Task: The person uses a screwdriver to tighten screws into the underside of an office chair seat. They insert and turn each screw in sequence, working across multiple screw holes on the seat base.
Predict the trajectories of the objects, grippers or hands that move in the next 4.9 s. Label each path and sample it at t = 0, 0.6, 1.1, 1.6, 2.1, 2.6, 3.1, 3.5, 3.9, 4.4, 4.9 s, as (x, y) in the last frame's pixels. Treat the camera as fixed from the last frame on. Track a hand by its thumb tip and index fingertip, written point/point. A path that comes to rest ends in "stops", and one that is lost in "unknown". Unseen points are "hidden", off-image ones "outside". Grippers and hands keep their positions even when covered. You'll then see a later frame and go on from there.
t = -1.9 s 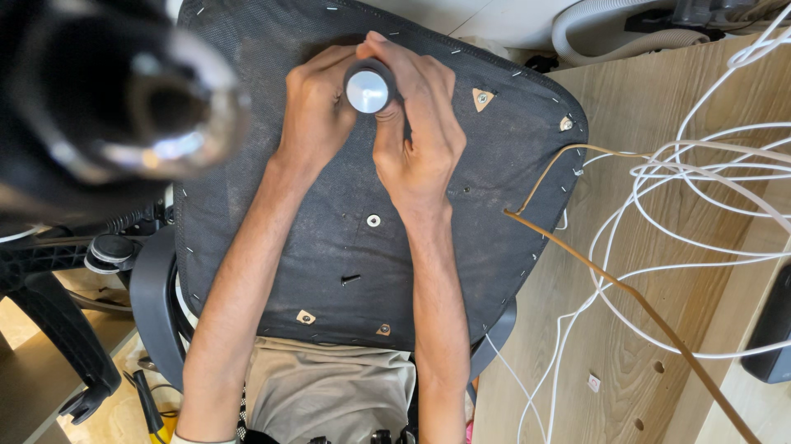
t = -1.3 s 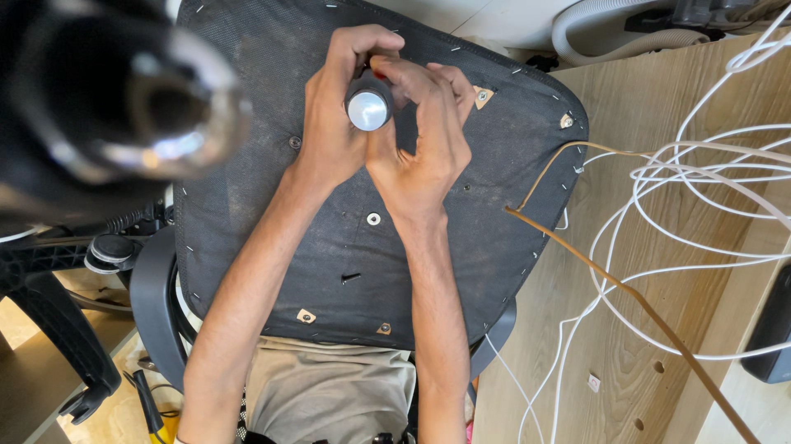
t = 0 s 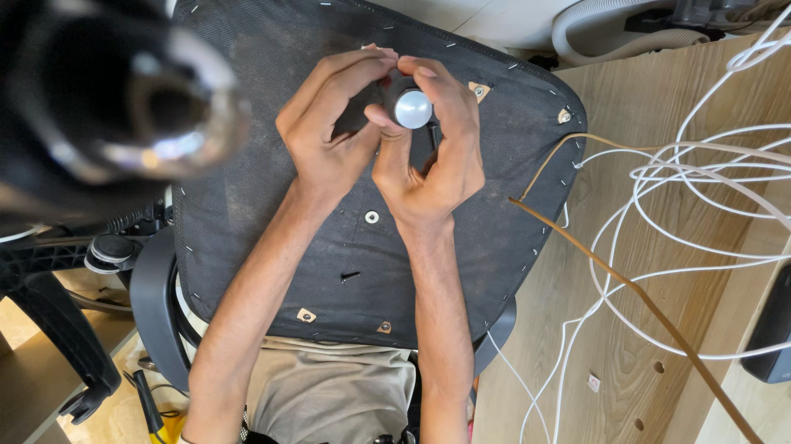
black and red screwdriver with silver cap: (404, 100) (394, 111) (406, 117) (392, 122) (408, 125) (467, 153) (484, 159) (446, 196) (446, 218) (405, 189) (471, 179)
black office chair seat: (367, 181) (367, 181) (367, 181) (367, 181) (367, 181) (354, 176) (349, 170) (338, 165) (329, 162) (321, 159) (321, 159)
long black screw: (431, 136) (431, 136) (431, 136) (431, 136) (431, 136) (431, 136) (431, 136) (431, 136) (431, 136) (351, 90) (387, 127)
left hand: (400, 92)/(385, 59) (362, 93)/(387, 60) (387, 100)/(384, 69) (369, 101)/(382, 65) (387, 118)/(381, 65) (366, 103)/(368, 90) (354, 112)/(357, 100) (346, 137)/(347, 127) (326, 146)/(324, 127) (361, 103)/(339, 82) (382, 127)/(386, 118)
right hand: (371, 99)/(426, 74) (376, 108)/(399, 59) (384, 106)/(404, 82) (382, 110)/(401, 88) (377, 123)/(426, 101) (474, 174)/(496, 111) (476, 162)/(462, 147) (432, 217)/(423, 195) (401, 214)/(420, 203) (366, 190)/(382, 166) (433, 173)/(452, 143)

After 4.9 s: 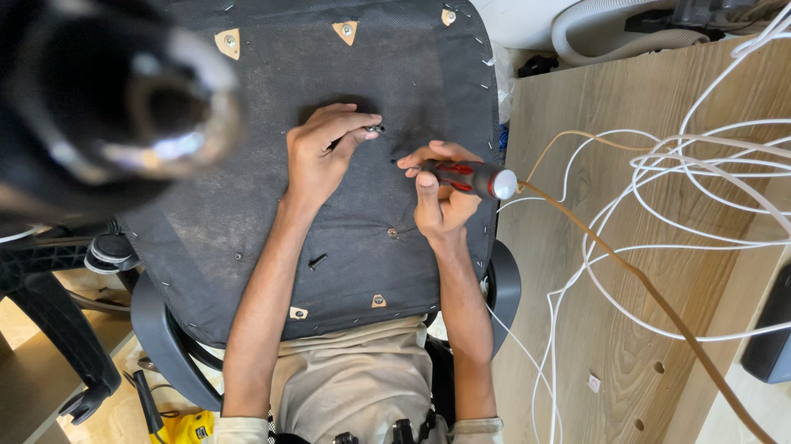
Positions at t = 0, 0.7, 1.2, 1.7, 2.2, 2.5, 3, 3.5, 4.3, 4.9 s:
black and red screwdriver with silver cap: (460, 176) (456, 185) (456, 186) (442, 176) (440, 170) (450, 170) (460, 170) (463, 163) (451, 175) (446, 169)
long black screw: (373, 128) (381, 133) (388, 128) (381, 122) stops
left hand: (370, 127)/(374, 118) (381, 133)/(389, 118) (385, 129)/(388, 120) (374, 124)/(385, 114) (379, 119)/(379, 114) (365, 117)/(378, 111) (387, 119)/(383, 114) (377, 122)/(394, 102) (390, 132)/(393, 98) (391, 127)/(393, 105)
right hand: (422, 172)/(440, 141) (425, 174)/(450, 150) (430, 168)/(453, 146) (415, 160)/(433, 136) (411, 153)/(427, 131) (423, 154)/(438, 133) (426, 141)/(446, 130) (430, 146)/(457, 119) (410, 158)/(437, 136) (406, 150)/(435, 135)

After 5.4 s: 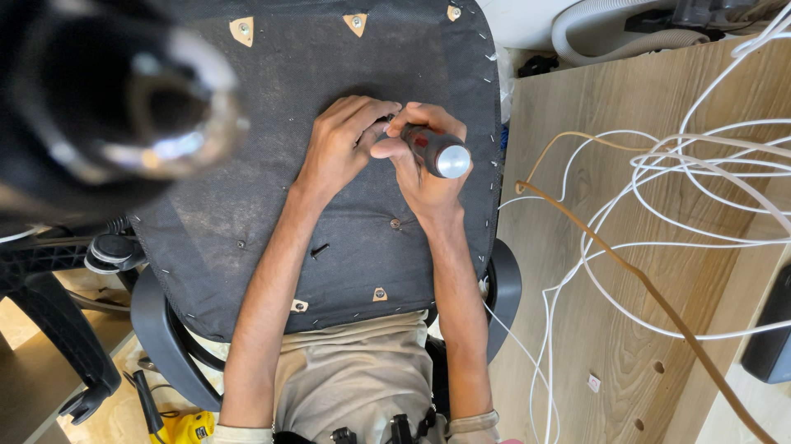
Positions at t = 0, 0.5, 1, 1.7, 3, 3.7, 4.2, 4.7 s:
black and red screwdriver with silver cap: (429, 148) (428, 149) (419, 143) (423, 155) (408, 154) (412, 174) (385, 173) (397, 172)
left hand: (388, 125)/(393, 107) (386, 131)/(387, 95) (392, 124)/(388, 118) (396, 128)/(392, 121) stops
right hand: (378, 148)/(418, 114) (389, 153)/(409, 105) (374, 147)/(389, 107) (399, 169)/(367, 121) (388, 135)/(387, 117) (384, 138)/(395, 128) (368, 141)/(370, 119) (377, 145)/(382, 127)

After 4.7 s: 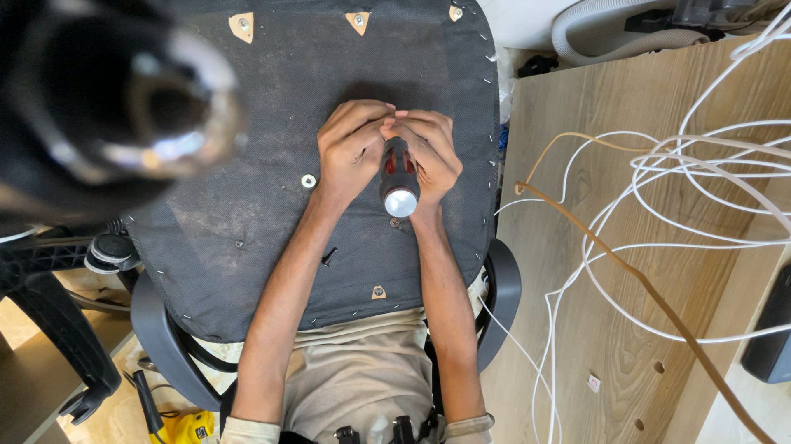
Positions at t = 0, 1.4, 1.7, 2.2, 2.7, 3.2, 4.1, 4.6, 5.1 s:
black and red screwdriver with silver cap: (398, 171) (431, 152) (439, 142) (416, 157) (416, 138) (407, 140) (417, 169) (402, 150) (425, 159)
left hand: (386, 124)/(391, 126) (385, 125)/(401, 114) (409, 130)/(397, 113) (383, 119)/(391, 120) (385, 118)/(397, 112) (395, 121)/(395, 120) (391, 124)/(391, 113) (374, 117)/(390, 112) (400, 123)/(393, 118)
right hand: (378, 144)/(383, 126) (388, 128)/(388, 118) (387, 126)/(400, 116) (371, 132)/(392, 110) (391, 136)/(398, 103) (370, 141)/(409, 112) (368, 146)/(403, 123) (389, 142)/(394, 112) (377, 148)/(427, 131)

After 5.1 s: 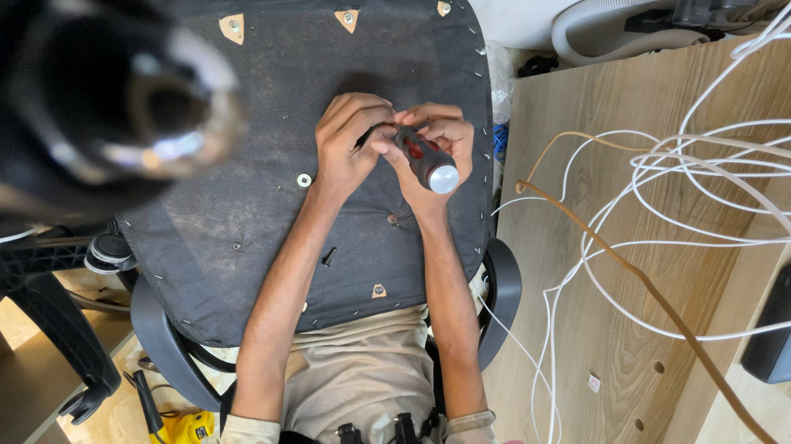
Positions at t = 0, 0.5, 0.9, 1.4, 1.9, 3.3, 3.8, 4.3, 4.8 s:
black and red screwdriver with silver cap: (423, 158) (405, 149) (414, 159) (400, 155) (405, 157) (403, 148) (426, 149) (411, 147) (420, 144)
left hand: (397, 123)/(390, 117) (378, 115)/(389, 111) (400, 124)/(390, 116) (378, 121)/(390, 118) (399, 129)/(387, 116) (380, 120)/(389, 116) (401, 125)/(388, 112) (377, 120)/(389, 109) (391, 121)/(392, 111)
right hand: (374, 147)/(424, 130) (391, 141)/(395, 110) (366, 147)/(415, 130) (390, 158)/(387, 115) (368, 149)/(410, 126) (386, 146)/(386, 110) (375, 143)/(424, 125) (373, 151)/(395, 111) (379, 143)/(411, 117)

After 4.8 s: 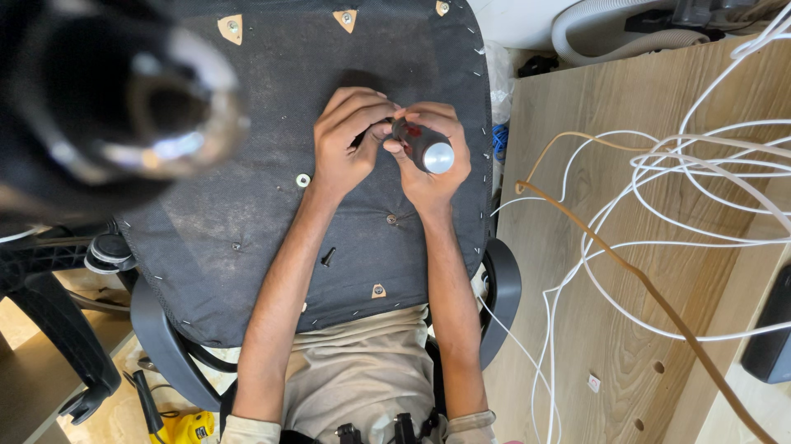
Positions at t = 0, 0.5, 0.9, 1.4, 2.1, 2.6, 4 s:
black and red screwdriver with silver cap: (421, 144) (414, 153) (398, 132) (424, 154) (415, 154) (431, 153) (423, 152)
left hand: (392, 121)/(393, 111) (388, 116)/(388, 114) (371, 117)/(390, 110) (393, 125)/(392, 114) (381, 124)/(393, 119) (389, 124)/(390, 111) (394, 120)/(390, 114)
right hand: (380, 143)/(412, 117) (369, 154)/(407, 122) (393, 140)/(394, 101) (378, 146)/(417, 124) (379, 148)/(394, 109) (383, 146)/(423, 126) (375, 148)/(419, 126)

